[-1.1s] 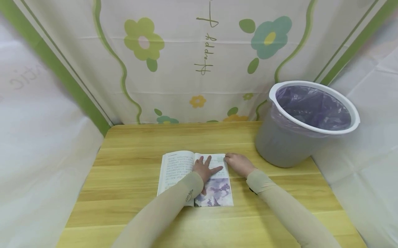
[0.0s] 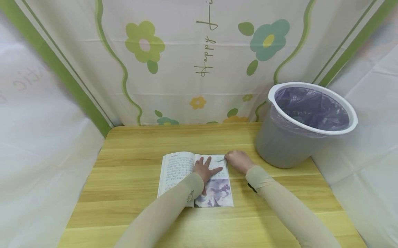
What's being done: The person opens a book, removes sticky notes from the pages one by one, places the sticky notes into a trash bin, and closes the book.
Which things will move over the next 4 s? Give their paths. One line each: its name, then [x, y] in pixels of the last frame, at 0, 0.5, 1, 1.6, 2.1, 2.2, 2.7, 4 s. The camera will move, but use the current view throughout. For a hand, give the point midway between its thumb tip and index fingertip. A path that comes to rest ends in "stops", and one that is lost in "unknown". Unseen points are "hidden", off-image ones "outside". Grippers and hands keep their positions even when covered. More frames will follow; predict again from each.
pale blue sticky note: [221, 160] [221, 159] [226, 149] [239, 123] [266, 101] [275, 96] [306, 89] hidden
right hand: [226, 161] [226, 159] [228, 150] [245, 125] [276, 105] [285, 100] [315, 91] [320, 100]

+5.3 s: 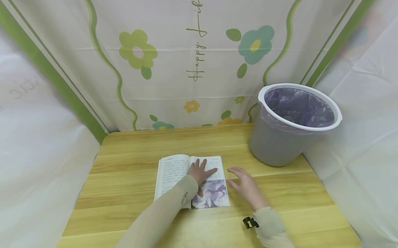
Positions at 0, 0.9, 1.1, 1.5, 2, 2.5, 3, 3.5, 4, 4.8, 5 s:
green paperback book: [191, 182] [191, 182] [191, 182] [191, 182] [190, 182] [189, 182] [190, 182] [192, 183] [200, 181] [197, 182] [194, 183]
left hand: [208, 184] [208, 184] [208, 184] [206, 184] [203, 180] [199, 178] [180, 172] [158, 184] [167, 186] [171, 185] [171, 185]
right hand: [228, 176] [218, 193] [217, 192] [216, 193] [216, 185] [221, 178] [218, 180] [222, 179] [229, 176] [208, 176] [200, 177]

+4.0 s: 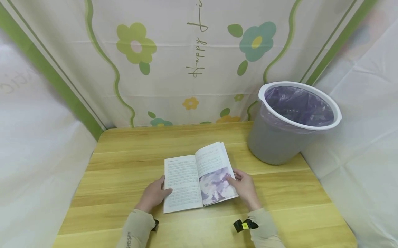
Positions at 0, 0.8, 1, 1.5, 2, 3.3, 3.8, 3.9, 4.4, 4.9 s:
green paperback book: [199, 179] [196, 181] [192, 181] [187, 181] stops
right hand: [228, 175] [207, 175] [200, 176] [183, 184] [175, 196] [207, 184] [205, 192] [204, 192] [202, 192] [197, 192]

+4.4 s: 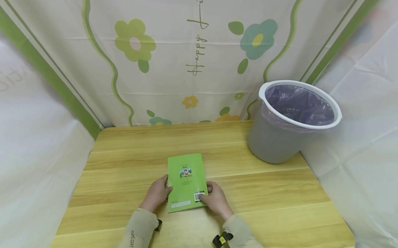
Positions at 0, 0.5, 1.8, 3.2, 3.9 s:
green paperback book: [187, 181] [187, 180] [221, 145] [206, 166] hidden
left hand: [168, 182] [168, 182] [168, 170] unknown
right hand: [202, 192] [197, 191] [230, 160] [195, 183] unknown

